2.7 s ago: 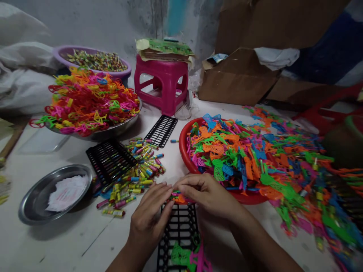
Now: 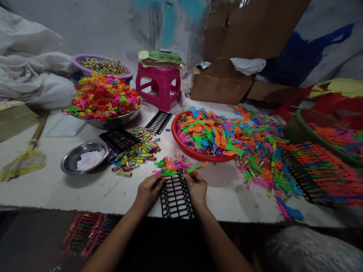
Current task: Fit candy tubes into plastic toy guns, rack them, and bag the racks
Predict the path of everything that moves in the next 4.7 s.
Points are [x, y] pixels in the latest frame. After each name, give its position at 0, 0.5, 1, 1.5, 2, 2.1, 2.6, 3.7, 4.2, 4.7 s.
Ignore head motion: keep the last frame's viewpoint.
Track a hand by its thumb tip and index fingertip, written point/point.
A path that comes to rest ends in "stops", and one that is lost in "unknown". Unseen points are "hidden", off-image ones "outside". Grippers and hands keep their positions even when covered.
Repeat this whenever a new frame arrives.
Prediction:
black plastic rack: [176, 192] [175, 193] [175, 194] [176, 193] [176, 192] [175, 192] [173, 191] [171, 186] stops
green and orange toy gun: [196, 168] [193, 179] [190, 176] [188, 171] [182, 167] [182, 168] [184, 167] [180, 166] hidden hidden
green and pink toy gun: hidden hidden hidden hidden hidden hidden hidden [282, 152] [176, 189] [207, 173]
orange and green toy gun: hidden hidden hidden hidden hidden hidden hidden [291, 142] [157, 192] [128, 172]
blue and pink toy gun: hidden hidden hidden hidden hidden hidden hidden [301, 166] [150, 201] [145, 172]
left hand: [162, 181]/[163, 179] [163, 181]/[165, 178] [163, 181]/[164, 179] [163, 180]/[164, 177] [163, 178]/[163, 176] [163, 178]/[164, 176] [164, 176]/[163, 174] [169, 193]/[174, 188] [166, 206]/[168, 207] [135, 179]/[129, 171]
right hand: [184, 174]/[185, 173] [184, 179]/[183, 179] [187, 178]/[186, 177] [183, 174]/[183, 171] [182, 174]/[181, 175] [180, 175]/[180, 176] [179, 176]/[177, 174] [263, 158]/[273, 155] [182, 203]/[179, 201] [207, 181]/[207, 180]

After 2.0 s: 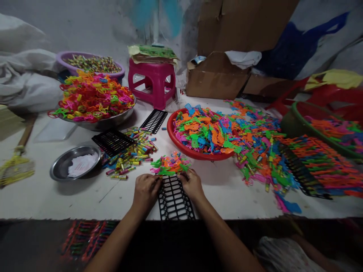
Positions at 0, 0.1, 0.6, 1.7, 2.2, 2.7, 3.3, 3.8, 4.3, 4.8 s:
black plastic rack: [174, 193] [173, 194] [171, 192] [166, 192] [166, 192] [166, 192] [166, 192] [169, 191] [171, 197] [171, 196]
green and pink toy gun: hidden hidden hidden [281, 148] [174, 192] [205, 172] [181, 176] [180, 173] [177, 173] [179, 176]
orange and green toy gun: hidden hidden hidden [290, 137] [154, 195] [124, 175] [140, 183] [143, 188] [138, 198] [153, 181]
blue and pink toy gun: hidden hidden hidden [300, 161] [147, 205] [141, 174] stops
left hand: [160, 180]/[160, 177] [160, 180]/[161, 177] [161, 177]/[161, 175] [166, 197]/[171, 191] [163, 210]/[166, 210] [130, 182]/[125, 174] [151, 185]/[150, 181] [147, 192]/[149, 185] [146, 192]/[148, 188] [157, 185]/[155, 187]
right hand: [179, 174]/[178, 175] [178, 175]/[178, 176] [176, 176]/[174, 174] [261, 154]/[271, 151] [179, 206]/[176, 205] [205, 181]/[205, 179] [182, 177]/[179, 177] [179, 176]/[176, 175] [177, 177]/[175, 176] [177, 180]/[178, 176]

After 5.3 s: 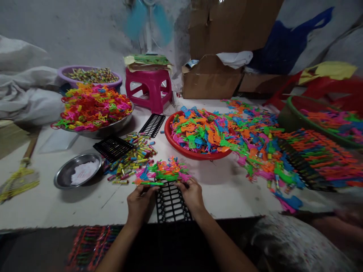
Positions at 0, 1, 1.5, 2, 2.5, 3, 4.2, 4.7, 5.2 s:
stack of black racks: [113, 148] [113, 148] [113, 148] [113, 148] [113, 148] [113, 148] [266, 154] [256, 165] [256, 165]
orange and green toy gun: [150, 183] [162, 179] hidden hidden hidden hidden hidden hidden hidden
blue and pink toy gun: [142, 175] [145, 176] [136, 199] [159, 184] [163, 185] [162, 182] [159, 184] [160, 188] [160, 189]
green and pink toy gun: hidden hidden [241, 155] [223, 182] [196, 224] [200, 205] [198, 200] [204, 195] [181, 183]
left hand: [156, 187]/[154, 187] [142, 184]/[138, 184] [145, 196]/[145, 192] [160, 189]/[158, 191] [162, 186]/[159, 189] [161, 185]/[159, 189] [157, 190]/[158, 188] [157, 192]/[157, 190] [157, 192]/[157, 191]
right hand: [177, 181]/[177, 180] [258, 154]/[255, 155] [237, 148]/[239, 151] unknown

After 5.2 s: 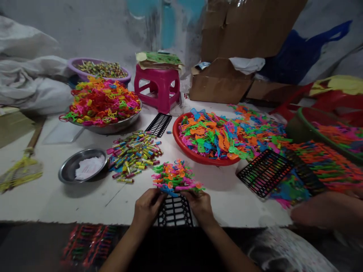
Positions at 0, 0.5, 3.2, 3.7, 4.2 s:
black plastic rack: [174, 204] [175, 203] [178, 197] stops
blue and pink toy gun: [168, 192] [168, 188] [171, 175] stops
orange and green toy gun: hidden hidden [204, 171] [196, 181] [205, 185]
green and orange toy gun: hidden hidden [207, 178] [205, 190] [209, 182]
right hand: [182, 191]/[180, 188] [181, 192]/[180, 189] [206, 185]/[199, 181] [202, 180]/[202, 179] [211, 188]/[209, 192]

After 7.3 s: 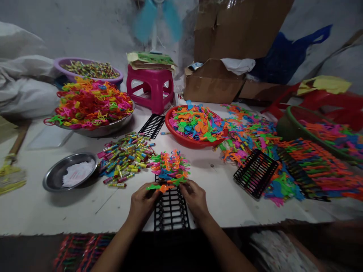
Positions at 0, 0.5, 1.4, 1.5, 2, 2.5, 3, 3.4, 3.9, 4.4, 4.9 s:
orange and green toy gun: [161, 187] [162, 180] [165, 179] hidden hidden hidden hidden hidden hidden hidden hidden
blue and orange toy gun: hidden hidden [215, 168] [214, 177] [191, 217] [145, 193] [128, 213] [140, 217] [162, 188] [164, 183] [167, 181]
pink and orange toy gun: hidden hidden [221, 175] [216, 185] [199, 221] [203, 184] [228, 180] [189, 183] [185, 185] [175, 181] [179, 179]
left hand: [159, 189]/[160, 186] [162, 185]/[160, 185] [176, 206]/[179, 195] [180, 201]/[188, 186] [173, 210]/[181, 194] [143, 202]/[139, 199] [140, 230]/[138, 226] [145, 210]/[148, 202] [158, 190]/[159, 188] [161, 188]/[161, 187] [162, 186]/[161, 186]
right hand: [181, 185]/[179, 182] [182, 183]/[182, 185] [222, 163]/[228, 155] [219, 169]/[223, 160] [195, 193]/[186, 184] [214, 180]/[221, 173] [214, 193]/[213, 191] [183, 189]/[180, 185] [181, 189]/[179, 187] [177, 187]/[177, 187] [177, 186]/[178, 186]

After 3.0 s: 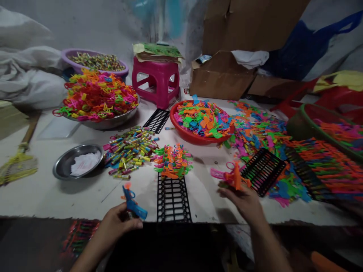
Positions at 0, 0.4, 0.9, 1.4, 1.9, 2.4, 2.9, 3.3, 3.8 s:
black plastic rack: [173, 193] [173, 193] [173, 193] [172, 195] [173, 196] [173, 194] [172, 195] [172, 193] [180, 180]
blue and orange toy gun: [132, 202] [143, 207] [165, 180] [168, 176] [171, 174] [172, 169] [177, 169] [178, 172] [178, 172]
pink and orange toy gun: [231, 177] [192, 178] [187, 180] [178, 175] [182, 174] [182, 173] [183, 173] [182, 172] hidden
rack filled with toy guns: [328, 170] [328, 170] [328, 170] [328, 170] [328, 170] [328, 170] [328, 170] [328, 170] [345, 253]
left hand: [143, 219]/[140, 215] [148, 202]/[151, 194] [161, 183]/[162, 181] [163, 182]/[164, 181] [164, 179]/[163, 179] [163, 178]/[162, 176] [164, 178]/[162, 179] [156, 217]/[154, 200] [175, 206]/[175, 196]
right hand: [217, 189]/[216, 187] [185, 183]/[183, 179] [184, 183]/[181, 182] [179, 181]/[180, 181] [180, 180]/[180, 180] [180, 178]/[179, 177] [179, 178]/[179, 178] [212, 198]/[209, 195] [288, 259]/[287, 259]

